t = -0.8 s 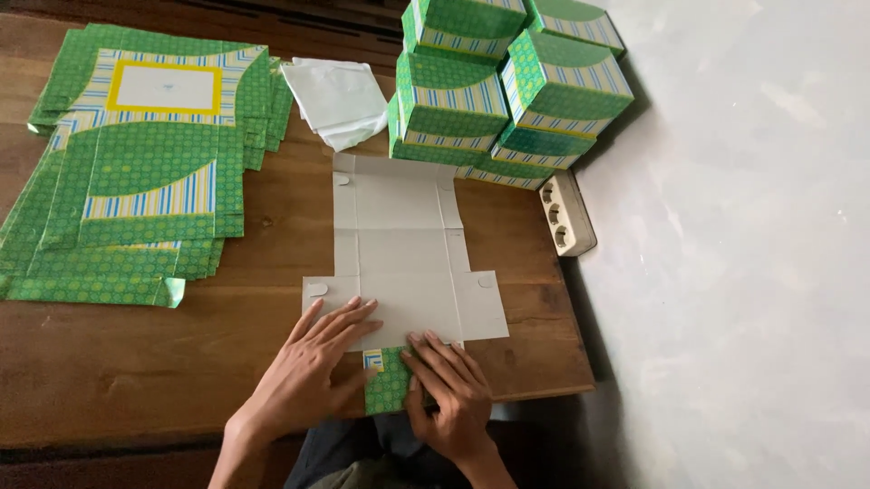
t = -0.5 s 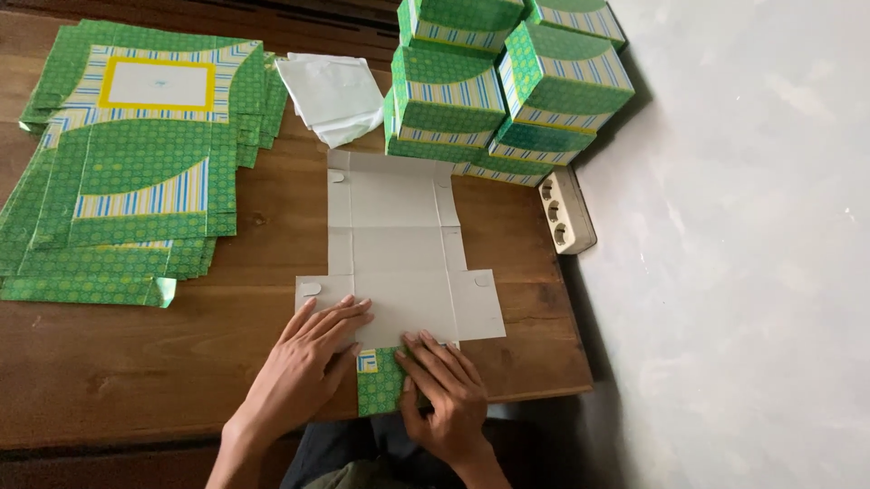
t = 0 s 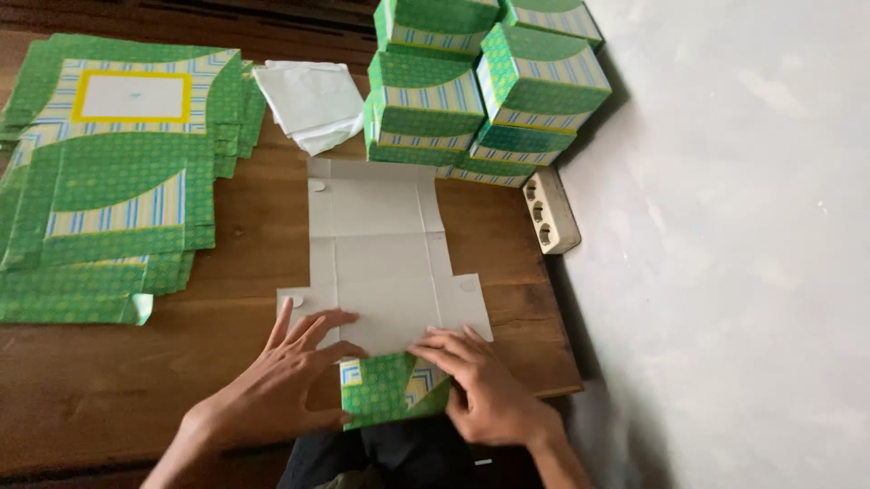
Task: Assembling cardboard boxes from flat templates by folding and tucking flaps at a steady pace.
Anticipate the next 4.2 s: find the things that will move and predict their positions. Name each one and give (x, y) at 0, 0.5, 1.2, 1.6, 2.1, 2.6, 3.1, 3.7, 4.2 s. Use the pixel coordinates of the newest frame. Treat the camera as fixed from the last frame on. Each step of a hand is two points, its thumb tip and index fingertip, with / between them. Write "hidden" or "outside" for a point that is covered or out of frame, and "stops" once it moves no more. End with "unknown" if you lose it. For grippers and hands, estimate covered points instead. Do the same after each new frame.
unfolded cardboard box template, grey inside and green patterned outside: (383, 278) (388, 290) (297, 268) (278, 232) (290, 229) (295, 225) (297, 226) (292, 220) (291, 216)
left hand: (350, 418)/(366, 362) (322, 243)/(321, 192) (175, 164)/(176, 155) (228, 246)/(243, 218) (251, 386)/(261, 362) (245, 362)/(256, 333) (250, 301)/(223, 258) (346, 267)/(337, 217) (332, 280)/(343, 250)
right hand: (450, 391)/(408, 349) (455, 386)/(424, 372) (430, 352)/(404, 356) (380, 273)/(390, 270) (421, 276)/(400, 264) (411, 255)/(399, 254) (389, 240)/(407, 251) (373, 247)/(382, 232) (371, 251)/(354, 239)

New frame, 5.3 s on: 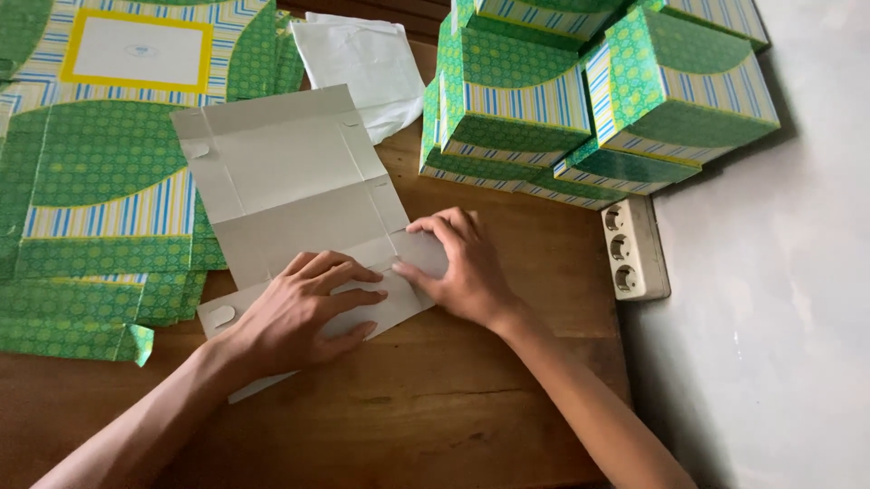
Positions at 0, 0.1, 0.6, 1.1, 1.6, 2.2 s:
right hand: (397, 272)/(412, 234) (395, 260)/(413, 229) (396, 295)/(394, 248) (412, 318)/(391, 252) (401, 286)/(389, 253) (400, 276)/(398, 258)

